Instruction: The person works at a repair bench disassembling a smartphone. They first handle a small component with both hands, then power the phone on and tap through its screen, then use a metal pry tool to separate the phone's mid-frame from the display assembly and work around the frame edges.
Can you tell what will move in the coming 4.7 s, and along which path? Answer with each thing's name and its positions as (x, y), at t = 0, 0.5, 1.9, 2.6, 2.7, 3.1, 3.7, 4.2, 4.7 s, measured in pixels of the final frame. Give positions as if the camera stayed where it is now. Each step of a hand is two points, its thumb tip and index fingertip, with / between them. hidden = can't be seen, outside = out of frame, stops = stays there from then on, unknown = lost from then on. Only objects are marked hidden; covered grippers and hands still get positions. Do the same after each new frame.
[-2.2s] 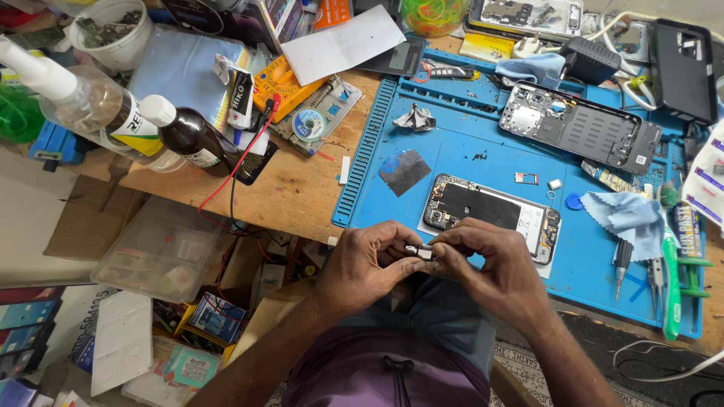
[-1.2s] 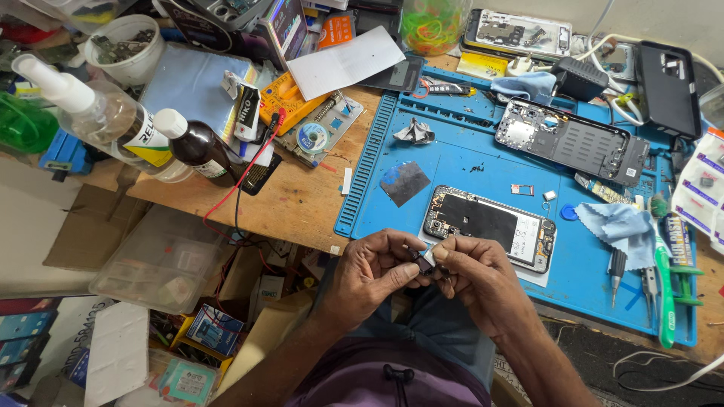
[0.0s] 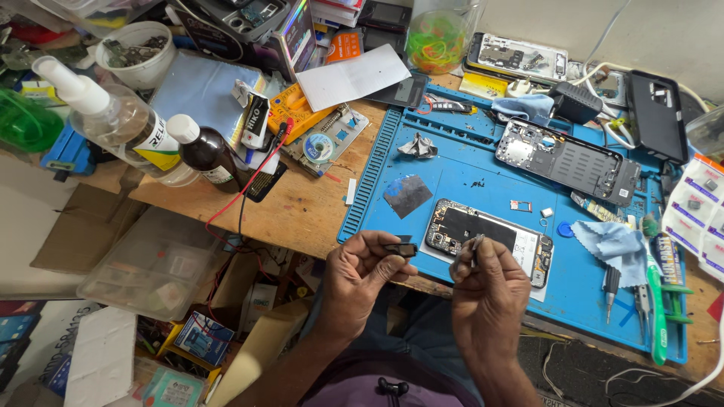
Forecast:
black loudspeaker housing module: (402, 248) (410, 249) (414, 252) (405, 237) (410, 241) (423, 243) (418, 245) (429, 244) (431, 243)
small silver rectangular speaker: (546, 213) (546, 213) hidden (545, 208) (544, 211) (533, 237) (492, 241) (472, 251) (446, 241)
small silver rectangular speaker: (475, 244) hidden (442, 183) stops
gray strip of adhesive film: hidden hidden (478, 197) (437, 186) stops
left hand: (401, 255)/(400, 243) (408, 260)/(405, 244) (409, 247)/(408, 240) (399, 250)/(399, 233) (404, 251)/(404, 235) (415, 257)/(413, 240) (417, 255)/(414, 239) (424, 254)/(425, 238) (422, 251)/(424, 237)
right hand: (484, 248)/(474, 247) (452, 183)/(452, 177) (475, 215)/(481, 190) (545, 222)/(535, 207) (543, 221)/(538, 210) (536, 246)/(537, 236) (482, 256)/(484, 225) (473, 261)/(474, 249) (453, 258)/(452, 248)

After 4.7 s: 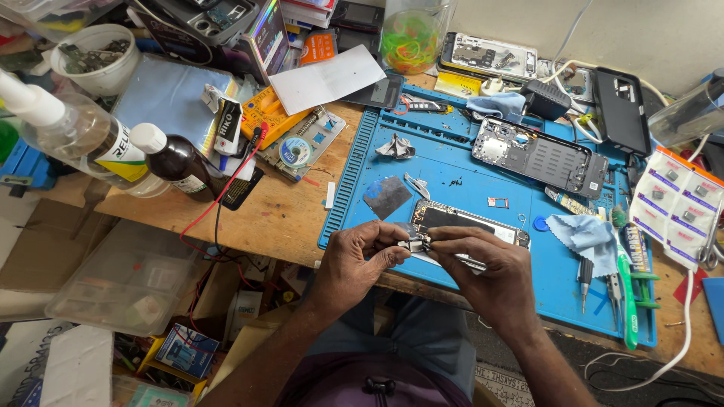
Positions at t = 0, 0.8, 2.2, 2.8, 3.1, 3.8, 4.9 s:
left hand: (405, 251)/(406, 237) (409, 254)/(412, 242) (403, 255)/(408, 245) (404, 255)/(407, 245) (401, 246)/(405, 236) (393, 245)/(401, 223) (392, 244)/(399, 244)
right hand: (435, 257)/(433, 247) (427, 261)/(419, 250) (426, 254)/(422, 246) (422, 251)/(418, 246) (432, 254)/(424, 236) (413, 263)/(411, 250) (408, 261)/(408, 241)

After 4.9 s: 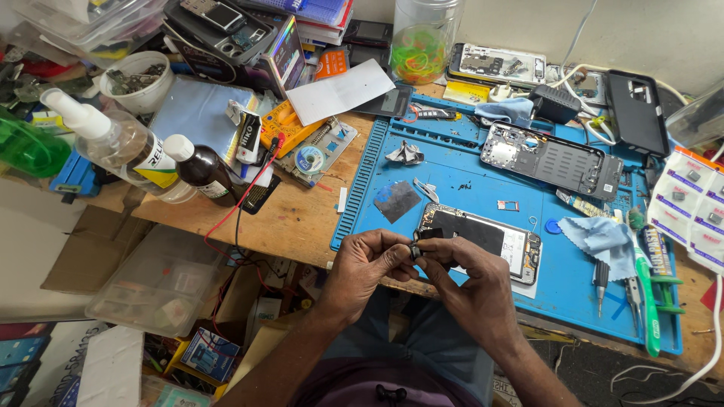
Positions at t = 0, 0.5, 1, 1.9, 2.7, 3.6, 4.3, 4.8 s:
right hand: (420, 265)/(420, 245) (422, 266)/(423, 251) (422, 261)/(422, 250) (423, 256)/(437, 220) (424, 256)/(435, 221) (427, 267)/(424, 247) stops

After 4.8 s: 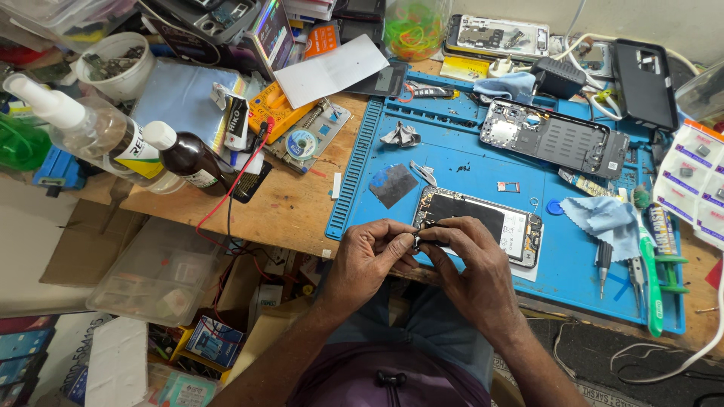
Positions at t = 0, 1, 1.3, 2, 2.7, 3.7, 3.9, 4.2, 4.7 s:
black loudspeaker housing module: (420, 239) (419, 239) (419, 239) (432, 239) (434, 238) (470, 244) (494, 246) (493, 269) (490, 298)
left hand: (411, 237)/(420, 237) (410, 238)/(419, 237) (411, 238)/(420, 237) (412, 241)/(418, 241) (415, 242)/(418, 244) (462, 247)/(463, 242) (475, 244)/(477, 250) (483, 261)/(487, 275) (492, 288)/(492, 301)
right hand: (425, 253)/(424, 234) (424, 251)/(424, 234) (424, 253)/(424, 235) (425, 252)/(425, 227) (427, 251)/(437, 211) (476, 245)/(474, 239) (515, 251)/(504, 225) (504, 273)/(495, 252) (496, 309)/(497, 289)

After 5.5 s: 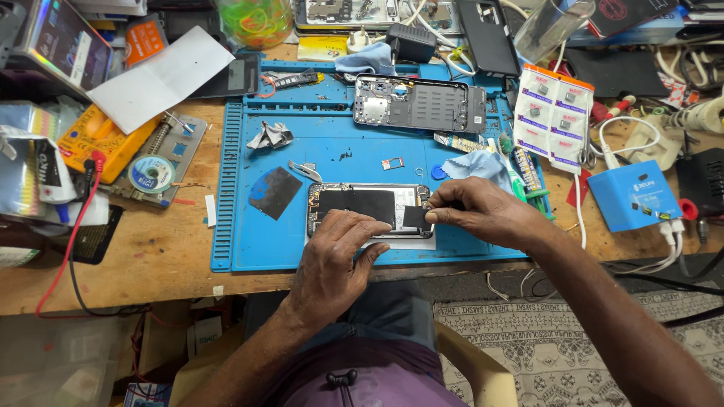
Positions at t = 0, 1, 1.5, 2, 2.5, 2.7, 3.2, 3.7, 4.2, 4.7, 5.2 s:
black loudspeaker housing module: (416, 218) (412, 224) (409, 224) (401, 223) (410, 223) hidden hidden hidden hidden hidden (416, 228)
black and silver precision screwdriver: (487, 207) (487, 207) (487, 207) (487, 207) (535, 209) (526, 179) (592, 133) (407, 105) (411, 105) (471, 147) (499, 220)
light blue cleaning cloth with zigzag edges: (477, 168) (477, 168) (477, 168) (477, 168) (492, 200) (516, 176) (474, 171) stops
left hand: (389, 251)/(389, 230) (406, 255)/(417, 223) (408, 259)/(410, 220) (397, 266)/(409, 231) (405, 271)/(416, 238) (406, 273)/(417, 239) (412, 265)/(429, 236) (421, 269)/(429, 237) (421, 272)/(427, 238) (418, 271)/(431, 236) (407, 277)/(420, 243)
right hand: (427, 219)/(434, 222) (429, 225)/(429, 215) (461, 235)/(450, 208) (494, 207)/(496, 197) (533, 209)/(524, 187) (538, 201)/(534, 175) (563, 159)/(557, 155) (399, 122)/(411, 98) (400, 122)/(410, 105) (458, 157)/(483, 143) (474, 229)/(537, 199)

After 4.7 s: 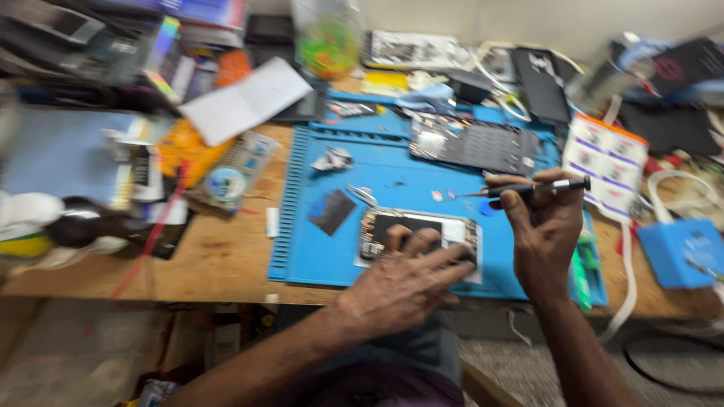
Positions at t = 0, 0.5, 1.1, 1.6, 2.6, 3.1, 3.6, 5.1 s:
black and silver precision screwdriver: (529, 189) (543, 266) (530, 262) (529, 261) (497, 239) (497, 240) (497, 236) (548, 204)
left hand: (452, 303)/(469, 269) (441, 308)/(457, 275) (440, 311)/(456, 277) unknown
right hand: (503, 195)/(531, 184) (514, 267)/(583, 245) (502, 265)/(565, 239) (501, 264)/(561, 238) (474, 248)/(496, 207) (470, 248)/(496, 208) (468, 252)/(493, 211) (528, 228)/(584, 173)

